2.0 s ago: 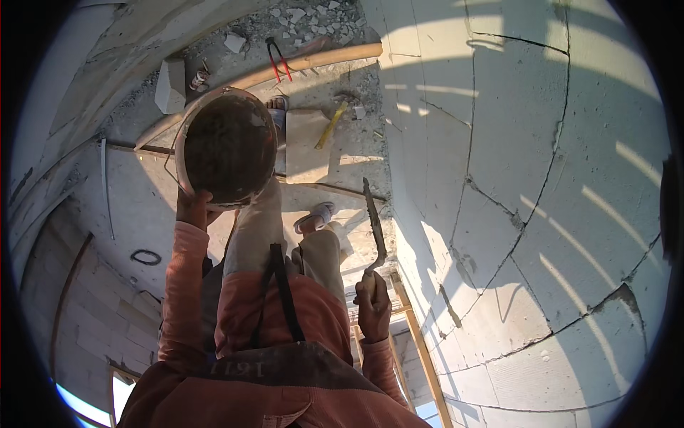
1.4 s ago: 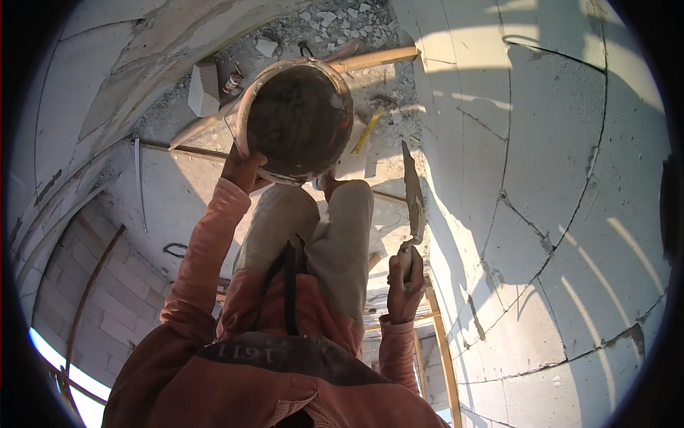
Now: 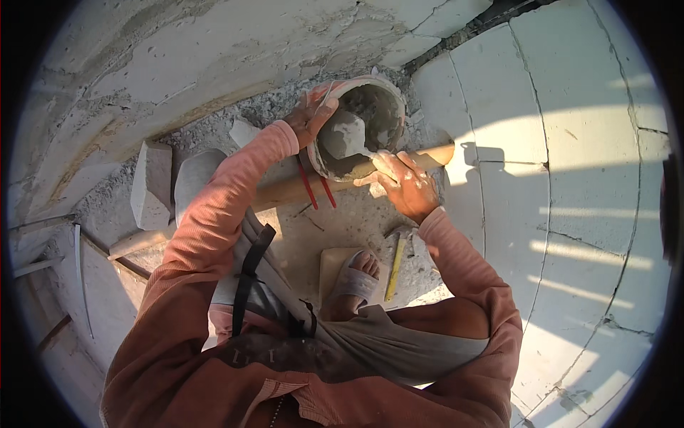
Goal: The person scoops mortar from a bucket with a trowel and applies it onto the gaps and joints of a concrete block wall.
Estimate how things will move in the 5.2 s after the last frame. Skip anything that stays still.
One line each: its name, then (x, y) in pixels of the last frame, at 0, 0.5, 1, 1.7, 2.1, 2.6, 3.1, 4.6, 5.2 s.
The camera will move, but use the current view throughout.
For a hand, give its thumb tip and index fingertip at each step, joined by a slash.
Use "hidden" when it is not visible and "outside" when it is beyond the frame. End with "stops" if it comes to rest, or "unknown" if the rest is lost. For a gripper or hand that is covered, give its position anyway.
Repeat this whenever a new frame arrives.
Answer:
wooden-handled trowel: (352, 143) (437, 180) (480, 217) (477, 206) (531, 211) (532, 246) (362, 149) (555, 232) (528, 182)
left hand: (337, 102)/(338, 86) (345, 80)/(345, 79) (345, 67)/(335, 76) (345, 67)/(332, 76) (342, 64)/(331, 73) (344, 65)/(332, 71) (342, 69)/(332, 79) (354, 65)/(342, 74) (352, 65)/(341, 74)
right hand: (382, 174)/(385, 151) (406, 213)/(419, 206) (468, 239)/(464, 236) (457, 226)/(467, 223) (502, 235)/(504, 230) (513, 279)/(505, 269) (404, 163)/(400, 151) (544, 273)/(537, 262) (507, 219)/(506, 217)

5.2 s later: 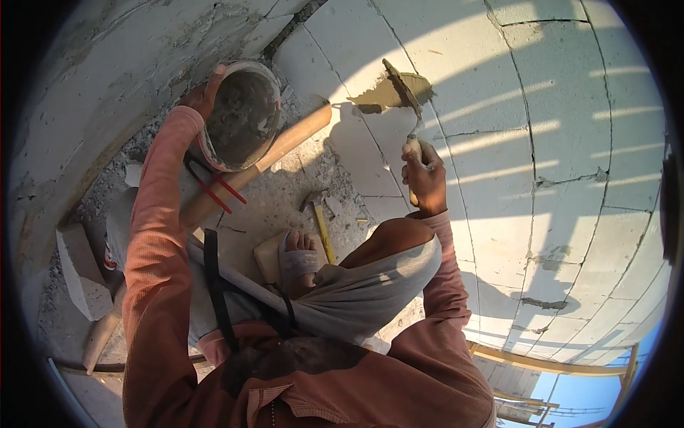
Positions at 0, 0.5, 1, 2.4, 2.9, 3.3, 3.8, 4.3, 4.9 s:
wooden-handled trowel: (413, 107) (434, 103) (431, 98) (250, 136) (243, 129) (265, 112) (228, 134) (280, 110) outside
left hand: (221, 66)/(212, 80) (221, 65)/(207, 84) (224, 67)/(215, 78) (212, 90)/(213, 86) (226, 80)/(228, 77) (222, 66)/(221, 77) unknown
right hand: (406, 143)/(405, 143) (440, 141)/(432, 141) (438, 132)/(429, 134) (283, 132)/(286, 123) (273, 130)/(289, 119) (294, 112)/(304, 108) (259, 139)/(268, 130) (279, 156)/(285, 144) outside

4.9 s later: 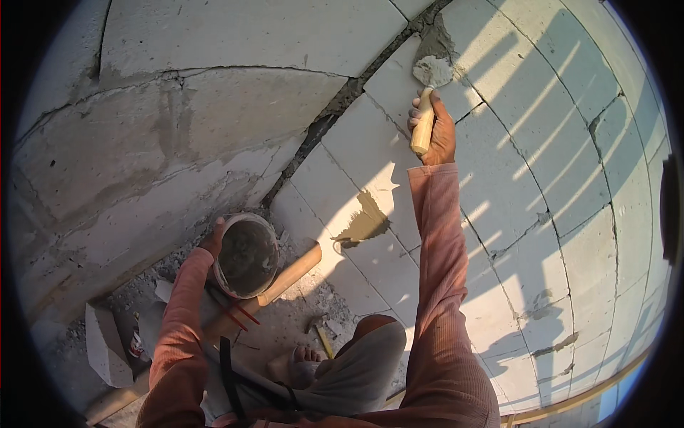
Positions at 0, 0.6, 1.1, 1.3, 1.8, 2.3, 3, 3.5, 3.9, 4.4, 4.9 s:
wooden-handled trowel: (433, 73) (392, 174) (260, 268) (241, 282) (297, 254) (450, 65) (456, 58) (508, 59) (293, 245) (243, 279) (308, 245)
left hand: (220, 214)/(217, 223) (224, 220)/(222, 231) (231, 221)/(228, 227) (227, 226)/(226, 228) (227, 207)/(228, 218) (227, 217)/(227, 225) (229, 218)/(230, 228) (229, 217)/(225, 222) (227, 212)/(227, 224) (227, 227)/(226, 227) (228, 209)/(227, 220)
right hand: (437, 90)/(423, 91) (396, 210)/(384, 206) (290, 272)/(285, 262) (271, 286)/(267, 276) (296, 289)/(299, 279) (452, 87)/(434, 86) (470, 72)/(468, 83) (509, 84)/(502, 94) (328, 247)/(326, 231) (271, 279)/(274, 274) (311, 278)/(317, 268)

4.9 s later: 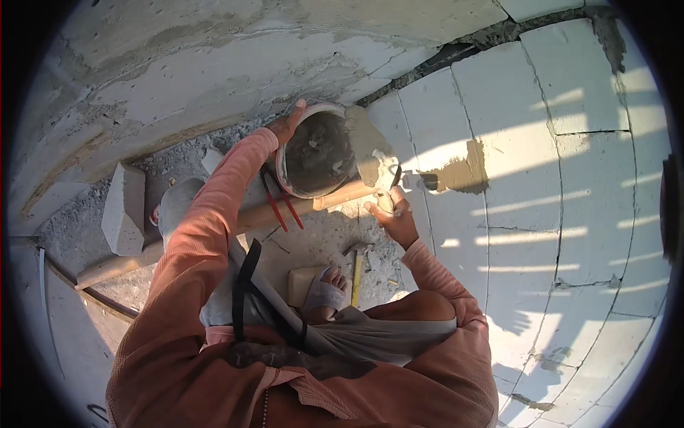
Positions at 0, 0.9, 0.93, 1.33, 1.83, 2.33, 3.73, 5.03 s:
mortar bucket: (317, 151) (303, 156) (304, 156) (306, 152) (294, 153) (298, 153) (303, 157) (304, 157)
wooden-handled trowel: (378, 167) hidden hidden hidden hidden hidden hidden (309, 176)
left hand: (301, 99)/(296, 111) (287, 103)/(279, 101) (287, 102)/(279, 102) (287, 100)/(280, 104) (278, 103)/(275, 112) (277, 104)/(271, 116) (286, 117)/(291, 120) (280, 116)/(281, 121)

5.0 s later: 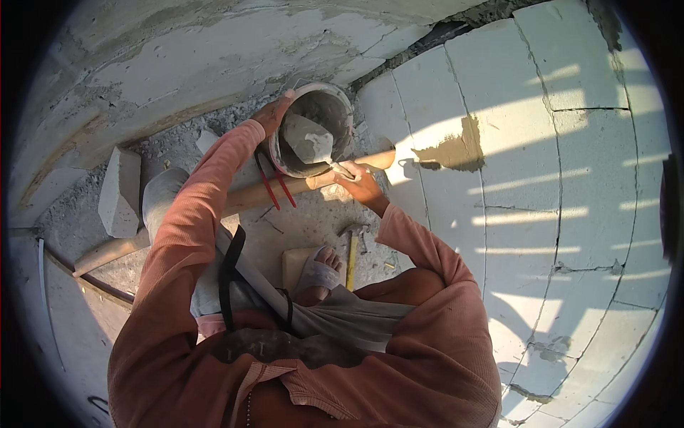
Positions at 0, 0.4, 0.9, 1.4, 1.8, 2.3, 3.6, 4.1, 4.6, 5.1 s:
wooden-handled trowel: (315, 148) (349, 148) (382, 124) (380, 115) (403, 84) (410, 88) (383, 94) (393, 92) (348, 154) (302, 151)
left hand: (288, 87)/(290, 94) (289, 84)/(288, 92) (305, 97)/(299, 91) (280, 104)/(272, 103) (287, 99)/(279, 94) (289, 101)/(277, 93) (287, 102)/(277, 98) (290, 96)/(284, 95) (294, 93)/(288, 96) (298, 98)/(296, 93)
right hand: (332, 173)/(336, 165) (342, 178)/(348, 173) (370, 161)/(371, 151) (367, 137)/(372, 140) (397, 93)/(396, 99) (402, 105)/(398, 109) (380, 101)/(379, 104) (390, 101)/(386, 106) (379, 172)/(385, 158) (328, 160)/(334, 155)

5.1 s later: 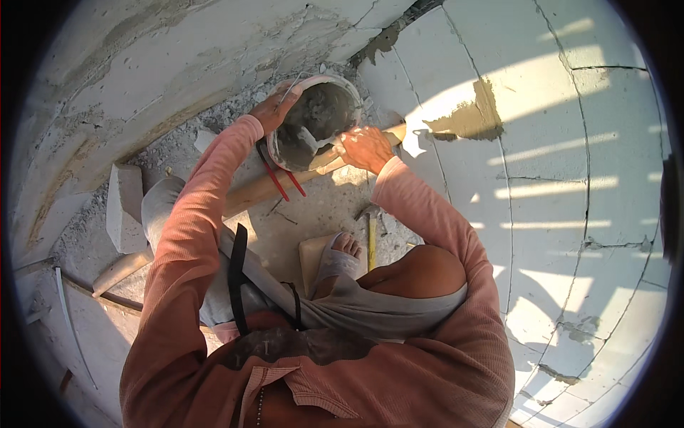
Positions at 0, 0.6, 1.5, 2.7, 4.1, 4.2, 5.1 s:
mortar bucket: (315, 123) (314, 111) (306, 108) (309, 108) (311, 108) (311, 109) (294, 101)
wooden-handled trowel: (310, 140) (336, 152) hidden hidden hidden hidden (525, 142)
left hand: (298, 85)/(296, 80) (281, 74)/(284, 81) (283, 62)/(283, 64) (286, 66)/(286, 65) (299, 73)/(286, 76) (299, 74)/(284, 75) (282, 70)/(281, 61)
right hand: (338, 146)/(345, 140) (338, 185)/(336, 184) (647, 285)/(643, 256) unknown

